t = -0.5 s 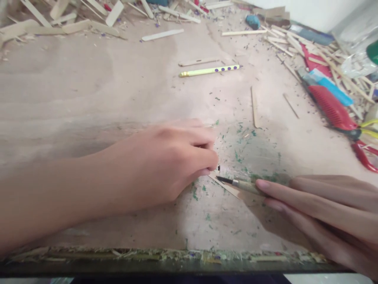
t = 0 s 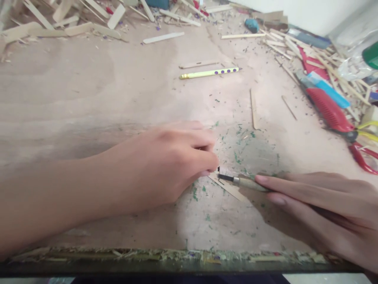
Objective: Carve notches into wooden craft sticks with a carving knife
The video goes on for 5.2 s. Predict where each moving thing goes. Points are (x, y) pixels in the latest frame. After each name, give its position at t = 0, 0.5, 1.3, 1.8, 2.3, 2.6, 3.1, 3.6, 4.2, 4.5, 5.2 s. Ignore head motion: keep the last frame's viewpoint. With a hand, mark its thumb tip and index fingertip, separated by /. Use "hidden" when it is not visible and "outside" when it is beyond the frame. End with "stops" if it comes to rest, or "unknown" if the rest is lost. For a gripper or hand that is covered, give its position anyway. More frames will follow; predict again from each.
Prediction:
wood-handled carving knife: hidden (249, 186) (251, 185) (251, 189) (245, 195) (249, 202) (243, 191) (248, 198) (245, 188) (251, 183) (241, 187)
left hand: (202, 159)/(197, 181) (199, 159)/(192, 181) (198, 159)/(198, 180) (196, 161)/(198, 180) (191, 159)/(196, 181) (195, 158)/(196, 182) (193, 159)/(196, 182) (196, 158)/(196, 182) (195, 157)/(196, 183) (193, 154)/(192, 183) (189, 156)/(189, 184)

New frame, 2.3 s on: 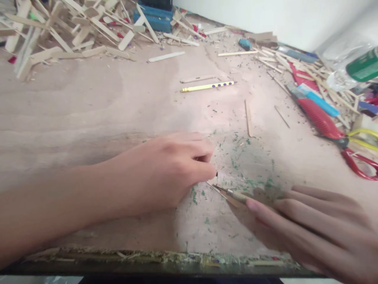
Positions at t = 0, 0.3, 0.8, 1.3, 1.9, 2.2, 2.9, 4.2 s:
wood-handled carving knife: (243, 199) (246, 205) (240, 195) (245, 202) (241, 192) (248, 187) (238, 191) (240, 192)
left hand: (191, 164)/(196, 186) (194, 164)/(196, 186) (192, 164)/(195, 186) (195, 164)/(196, 186) (194, 162)/(195, 187) (193, 160)/(191, 188) (189, 162)/(189, 189) (191, 165)/(194, 187)
right hand: (246, 228)/(237, 201) (259, 216)/(240, 211) (273, 212)/(239, 199) (276, 226)/(239, 206) (270, 204)/(243, 199) (285, 203)/(248, 192) (261, 204)/(240, 198) (262, 201)/(237, 195)

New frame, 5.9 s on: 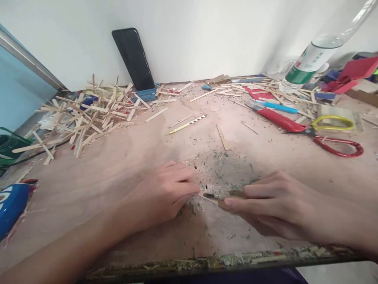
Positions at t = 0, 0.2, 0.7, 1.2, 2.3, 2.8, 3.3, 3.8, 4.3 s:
wood-handled carving knife: (227, 200) (227, 199) (225, 199) (226, 197) hidden (226, 199) (224, 198) (226, 204) (235, 181)

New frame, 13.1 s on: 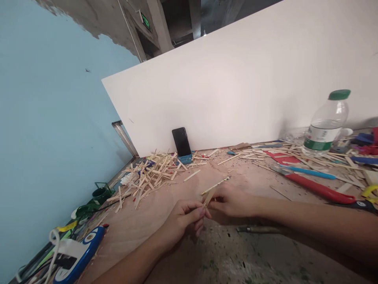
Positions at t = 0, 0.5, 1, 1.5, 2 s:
wooden craft stick: (209, 199) (207, 210) (220, 213) (219, 216) (217, 225)
left hand: (207, 207)/(208, 215) (218, 231)/(211, 249) (218, 229)/(218, 242) (215, 226)/(220, 239) (224, 240)/(216, 255)
right hand: (200, 214)/(198, 206) (205, 211)/(200, 201) (204, 199)/(201, 191) (210, 188)/(215, 195) (213, 234)/(233, 247)

